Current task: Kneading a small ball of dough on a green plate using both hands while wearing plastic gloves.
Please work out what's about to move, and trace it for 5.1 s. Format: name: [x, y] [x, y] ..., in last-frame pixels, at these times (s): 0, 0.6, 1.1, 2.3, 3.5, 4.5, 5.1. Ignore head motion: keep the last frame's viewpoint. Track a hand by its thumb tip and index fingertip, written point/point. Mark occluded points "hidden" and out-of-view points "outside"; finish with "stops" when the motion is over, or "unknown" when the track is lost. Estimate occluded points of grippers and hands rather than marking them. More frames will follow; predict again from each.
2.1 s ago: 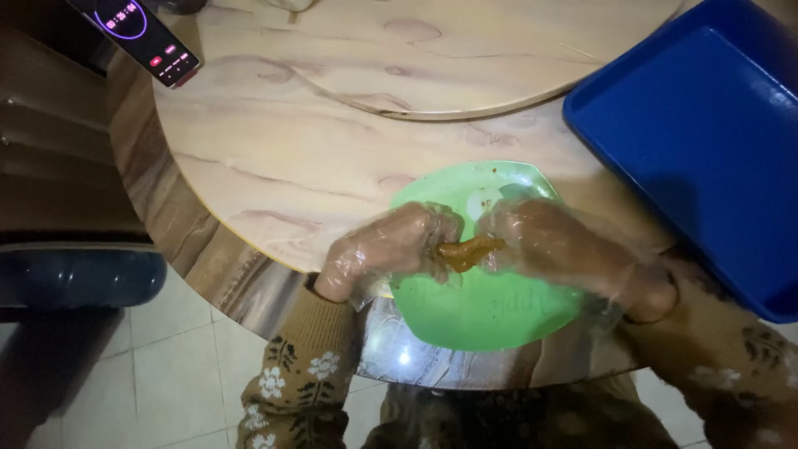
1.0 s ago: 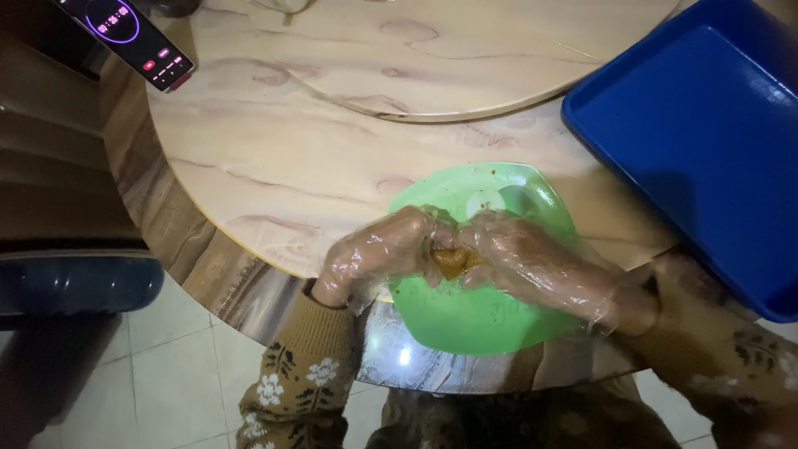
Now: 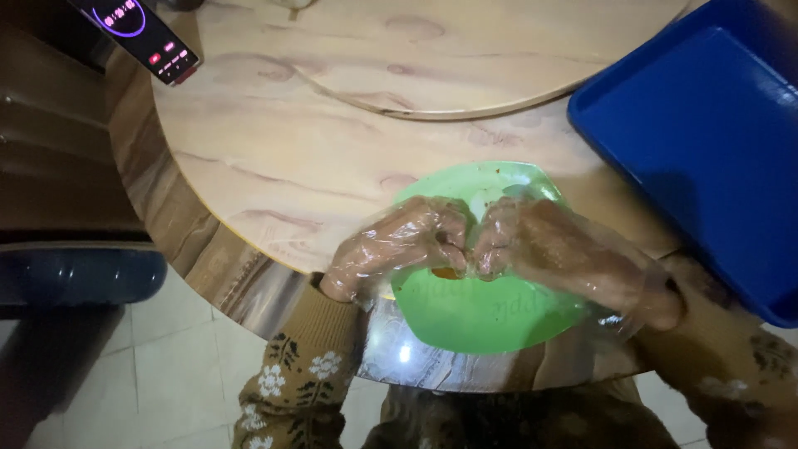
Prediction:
small brown dough ball: [446, 271] [470, 254] [461, 255] [472, 239] [468, 257] [445, 259] [473, 245]
left hand: [466, 253]/[447, 251] [436, 274]/[432, 254] [447, 276]/[440, 257] [482, 262]/[493, 237] [473, 280]/[481, 243] [431, 266]/[448, 233] [436, 265]/[464, 237]
right hand: [501, 202]/[487, 202] [487, 269]/[462, 225] [487, 249]/[489, 243] [479, 258]/[463, 243] [474, 258]/[479, 246] [441, 284]/[429, 225] [455, 270]/[438, 240]

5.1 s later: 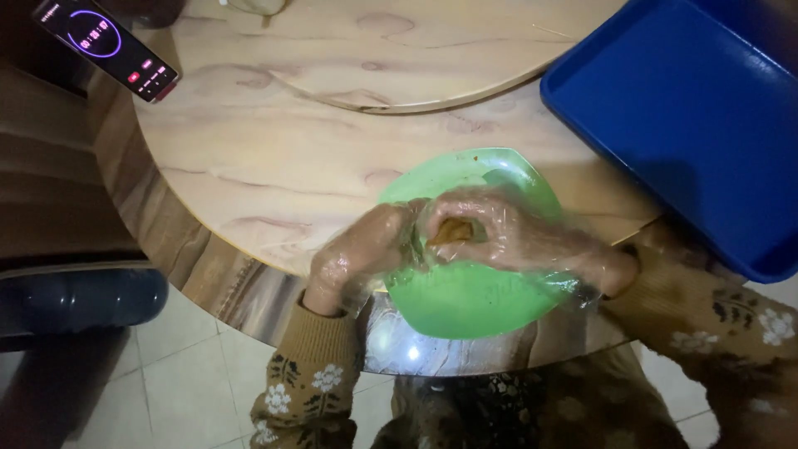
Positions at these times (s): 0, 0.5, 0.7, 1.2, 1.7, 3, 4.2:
small brown dough ball: [453, 232] [463, 242] [457, 243] [459, 264] [446, 266] [458, 253] [434, 260]
left hand: [423, 257]/[447, 227] [411, 257]/[434, 220] [424, 265]/[435, 231] [445, 258]/[453, 237] [425, 249]/[460, 238] [437, 275]/[456, 233] [421, 264]/[432, 257]
right hand: [437, 258]/[419, 230] [463, 261]/[436, 231] [457, 262]/[441, 231] [471, 268]/[442, 232] [459, 269]/[440, 235] [488, 271]/[437, 231] [446, 274]/[449, 265]

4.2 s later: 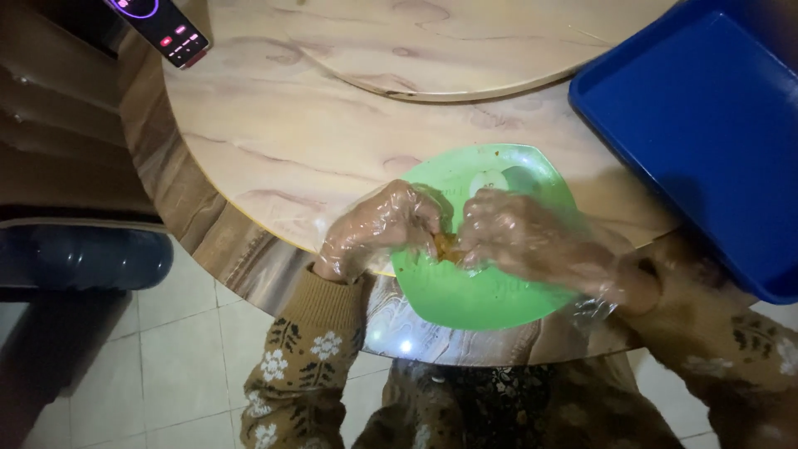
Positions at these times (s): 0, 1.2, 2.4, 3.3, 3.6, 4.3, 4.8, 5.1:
small brown dough ball: [448, 248] hidden [450, 223] [462, 243] [467, 219] [562, 145] [672, 58] [557, 118]
left hand: [435, 250]/[446, 245] [436, 200]/[450, 199] [461, 257]/[494, 191] [493, 265]/[478, 245] [483, 255]/[486, 211] [422, 222]/[441, 199] [426, 229]/[446, 192] [422, 230]/[448, 191]
right hand: [459, 263]/[462, 254] [432, 280]/[417, 252] [479, 211]/[453, 205] [481, 165]/[462, 182] [474, 176]/[460, 177] [430, 274]/[420, 247] outside/[644, 43] [557, 109]/[540, 119]

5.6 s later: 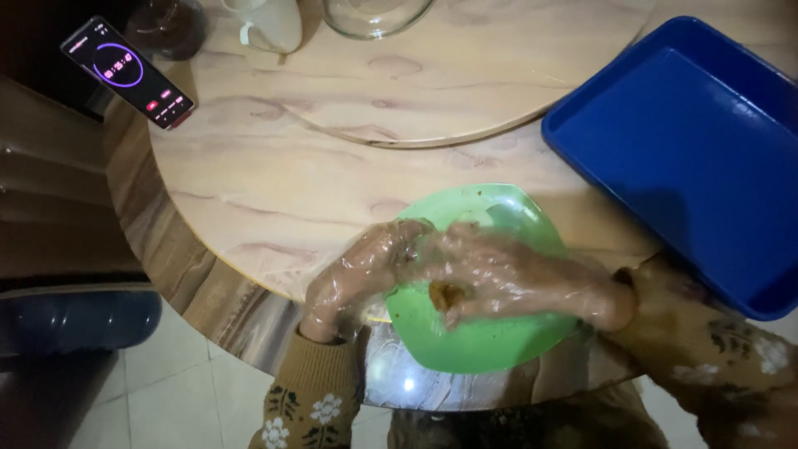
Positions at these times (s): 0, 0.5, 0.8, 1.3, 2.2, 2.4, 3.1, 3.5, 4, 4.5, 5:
small brown dough ball: [445, 296] [458, 275] [466, 262] [449, 300] hidden hidden hidden hidden hidden hidden hidden
left hand: [412, 270]/[439, 235] [460, 268]/[457, 226] [382, 270]/[407, 260] [402, 234]/[415, 230] [391, 229]/[417, 215] [392, 226]/[418, 216] [387, 220]/[411, 212] [385, 222]/[411, 213] [412, 226]/[414, 215] [394, 224]/[416, 215] [392, 221]/[418, 218]
right hand: [445, 332]/[414, 287] [429, 303]/[405, 292] [448, 244]/[417, 229] [424, 315]/[434, 301] [426, 333]/[426, 308] [434, 318]/[441, 302] [422, 338]/[432, 293] [433, 335]/[440, 312] [415, 304]/[438, 282] [428, 347]/[424, 309] [424, 325]/[443, 308]

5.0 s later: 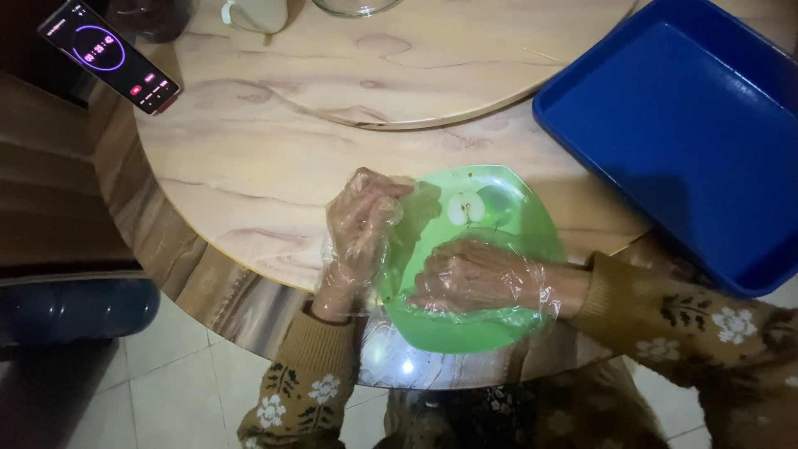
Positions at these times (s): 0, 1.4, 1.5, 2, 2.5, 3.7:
right hand: [419, 304]/[437, 288] [430, 291]/[419, 263] [423, 289]/[425, 260] [431, 311]/[435, 274] [416, 293]/[434, 272] [424, 296]/[434, 274]

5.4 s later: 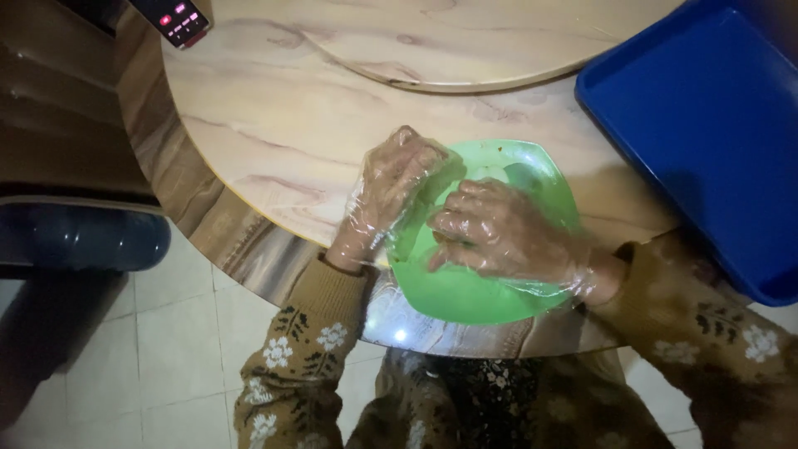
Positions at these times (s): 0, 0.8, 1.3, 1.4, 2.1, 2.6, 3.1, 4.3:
small brown dough ball: hidden [482, 236] [482, 233] [483, 233] [466, 234] [465, 235] [465, 216] [468, 216]
left hand: [444, 161]/[448, 169] [482, 267]/[502, 212] [484, 246]/[492, 218] [485, 247]/[490, 223] [453, 228]/[445, 219] [445, 234]/[451, 223] [454, 239]/[461, 187] [468, 240]/[488, 201]
right hand: [426, 266]/[441, 237] [506, 137]/[515, 119] [505, 151]/[502, 160] [574, 199]/[503, 198] [478, 237]/[443, 198] [483, 232]/[480, 220] [482, 222]/[457, 199] [472, 237]/[452, 195]

